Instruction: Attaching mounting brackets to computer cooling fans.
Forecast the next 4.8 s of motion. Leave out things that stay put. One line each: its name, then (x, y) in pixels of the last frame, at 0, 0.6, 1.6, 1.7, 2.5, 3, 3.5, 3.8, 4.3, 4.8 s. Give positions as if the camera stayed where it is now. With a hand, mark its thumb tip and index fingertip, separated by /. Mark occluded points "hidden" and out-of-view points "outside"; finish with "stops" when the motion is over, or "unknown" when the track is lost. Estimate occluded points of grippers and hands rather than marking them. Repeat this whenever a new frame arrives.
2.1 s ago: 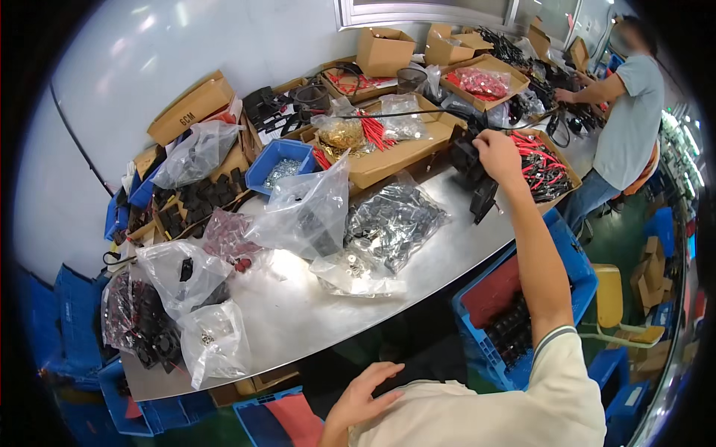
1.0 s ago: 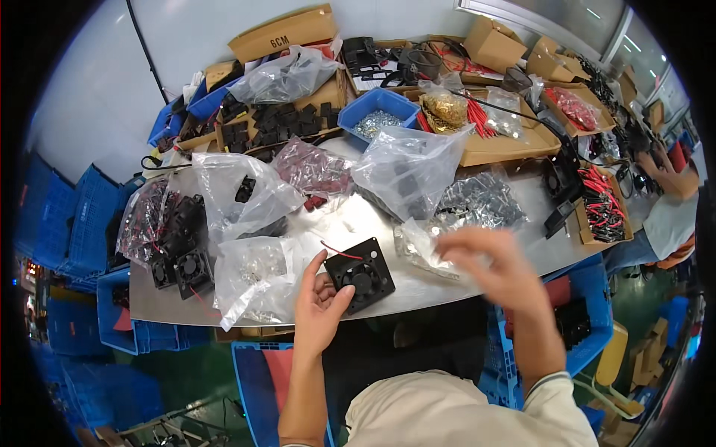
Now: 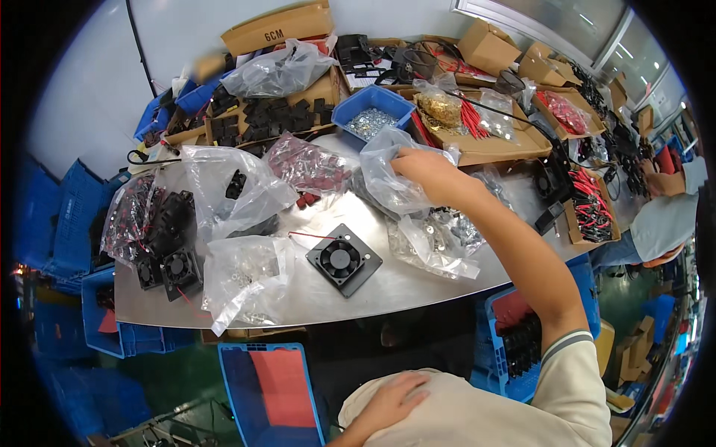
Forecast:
black cooling fan with bracket plate: (343, 260) (343, 260) (343, 260) (343, 260) (343, 260) (351, 271) (348, 279) stops
left hand: (424, 390)/(425, 376) (387, 369)/(387, 343) (76, 165)/(93, 145) (51, 172)/(64, 153) (289, 224)/(282, 217) (351, 292)/(347, 258) (383, 345)/(378, 321) (421, 401)/(424, 389) (358, 302)/(346, 265) (352, 302)/(343, 268)
right hand: (413, 180)/(397, 175) (428, 187)/(416, 157) (315, 387)/(285, 409) (311, 418)/outside (380, 353)/(365, 336) (446, 219)/(444, 212) (445, 225)/(447, 213) (445, 225)/(447, 213) (445, 229)/(447, 216) (445, 232)/(447, 218)

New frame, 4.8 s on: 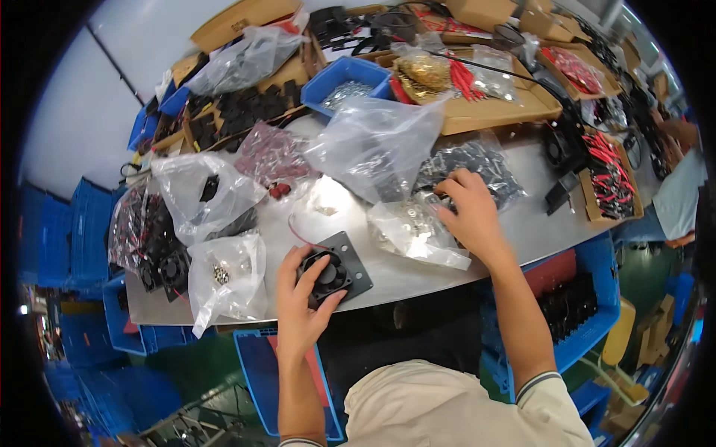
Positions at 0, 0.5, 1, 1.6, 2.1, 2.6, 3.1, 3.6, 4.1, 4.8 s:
small black and metal terminal post: hidden hidden hidden hidden hidden hidden hidden (461, 191) (419, 299) (414, 308)
left hand: (338, 292)/(324, 257) (345, 293)/(326, 260) (359, 354)/(343, 330) (390, 372)/(391, 362) (244, 295)/(280, 283) (82, 109)/(114, 69) (361, 305)/(368, 294) (406, 337)/(415, 327) (408, 308)/(407, 288) (401, 315)/(402, 302)
right hand: (439, 211)/(440, 194) (443, 209)/(445, 191) (440, 206)/(442, 191) (432, 208)/(435, 193) (396, 302)/(389, 237) (345, 361)/(312, 366) (446, 197)/(443, 185) (463, 177)/(459, 161) (426, 307)/(424, 289) (417, 319)/(416, 302)

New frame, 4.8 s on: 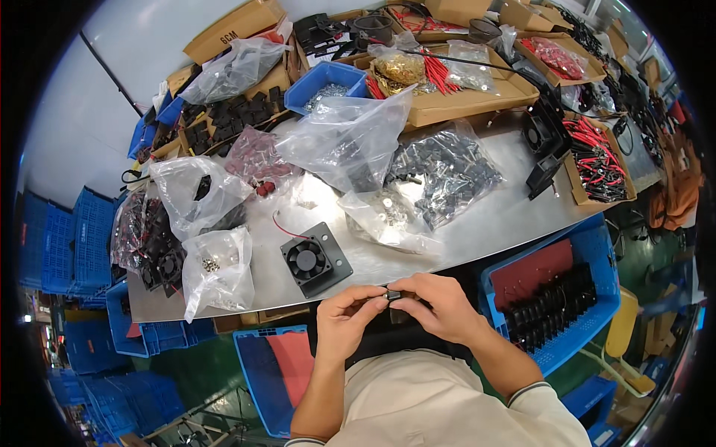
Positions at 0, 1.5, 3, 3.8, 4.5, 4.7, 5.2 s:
small black and metal terminal post: (393, 295) (387, 297) (402, 257) (356, 292) (352, 293) (362, 299) (371, 268)
small black plastic collar: hidden hidden hidden (327, 297) (335, 293) (350, 303) hidden
left hand: (382, 303)/(382, 290) (381, 302)/(383, 289) (335, 159)/(335, 159) (317, 297)/(321, 282) (333, 303)/(334, 281) (345, 317)/(345, 292) (326, 278)/(316, 233)
right hand: (396, 306)/(393, 288) (397, 305)/(390, 291) (407, 270)/(402, 252) (361, 301)/(350, 285) (365, 303)/(351, 287) (366, 312)/(354, 295) (375, 277)/(370, 259)

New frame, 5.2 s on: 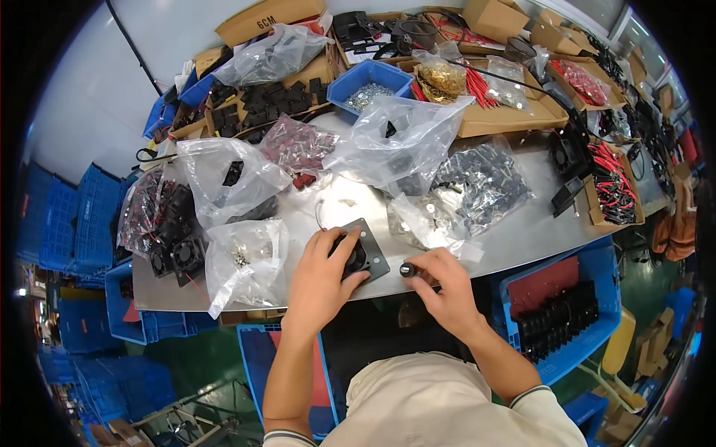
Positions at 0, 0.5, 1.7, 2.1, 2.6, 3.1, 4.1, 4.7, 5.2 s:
black cooling fan with bracket plate: (358, 253) (346, 261) (357, 254) (361, 256) (354, 252) (357, 253) (360, 256) (359, 251) (355, 276)
small black and metal terminal post: (408, 270) (384, 268) hidden hidden hidden hidden hidden hidden hidden
left hand: (360, 278)/(355, 231) (352, 286)/(335, 235) (362, 281)/(353, 236) (369, 282)/(365, 239) (363, 276)/(359, 234) (367, 279)/(365, 235) stops
right hand: (411, 280)/(409, 262) (388, 277)/(381, 259) (391, 268)/(387, 258) (398, 265)/(392, 258) (393, 265)/(389, 258) (397, 263)/(390, 254) (244, 183)/(240, 175) (388, 258)/(387, 250) (300, 248)/(286, 245)

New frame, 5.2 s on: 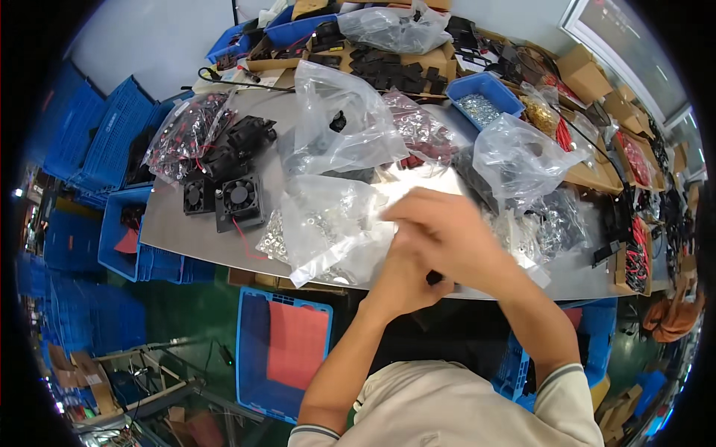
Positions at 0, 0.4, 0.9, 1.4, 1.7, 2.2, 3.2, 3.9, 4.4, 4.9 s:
black cooling fan with bracket plate: (435, 273) (452, 241) (446, 252) (448, 252) (448, 252) (449, 252) (447, 251) (449, 251) (450, 246) (446, 251)
left hand: (444, 280)/(457, 238) (447, 278)/(461, 234) (431, 276)/(450, 235) (432, 275)/(449, 235) (432, 276)/(451, 236) (433, 276)/(453, 236) (435, 276)/(453, 236) (444, 275)/(463, 236) (446, 277)/(455, 235) (433, 274)/(450, 234)
right hand: (406, 230)/(392, 223) (326, 242)/(326, 239) (507, 235)/(497, 224) (511, 248)/(512, 243) (517, 244)/(521, 239) (520, 243)/(522, 239) (483, 256)/(477, 250) (473, 264)/(471, 257) (320, 245)/(315, 242) (315, 251)/(311, 242)

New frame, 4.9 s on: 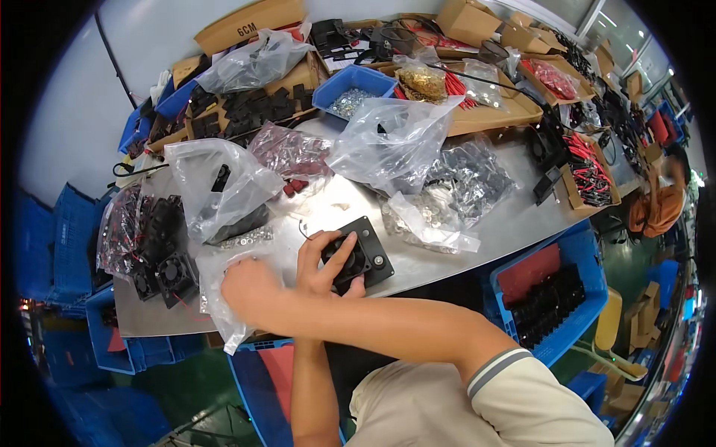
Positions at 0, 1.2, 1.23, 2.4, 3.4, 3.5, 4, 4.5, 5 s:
black cooling fan with bracket plate: (358, 256) (359, 254) (360, 254) (357, 255) (355, 254) (360, 247) (142, 223) (149, 224) (149, 224)
black cooling fan with bracket plate: (547, 184) (547, 184) (547, 184) (547, 184) (547, 184) (547, 184) (547, 184) (541, 190) (530, 194)
left hand: (356, 281)/(354, 239) (360, 281)/(358, 236) (360, 281)/(358, 236) (356, 282)/(355, 238) (362, 281)/(358, 236) (356, 286)/(344, 231) (130, 239)/(123, 214) (418, 393)/(425, 378) (461, 374)/(469, 352)
right hand: (248, 298)/(243, 291) (389, 265)/(382, 254) (389, 265)/(383, 254) (396, 284)/(378, 256) (422, 259)/(423, 265) (425, 258)/(425, 262) (517, 218)/(512, 208) (555, 198)/(557, 185) (541, 201)/(547, 193)

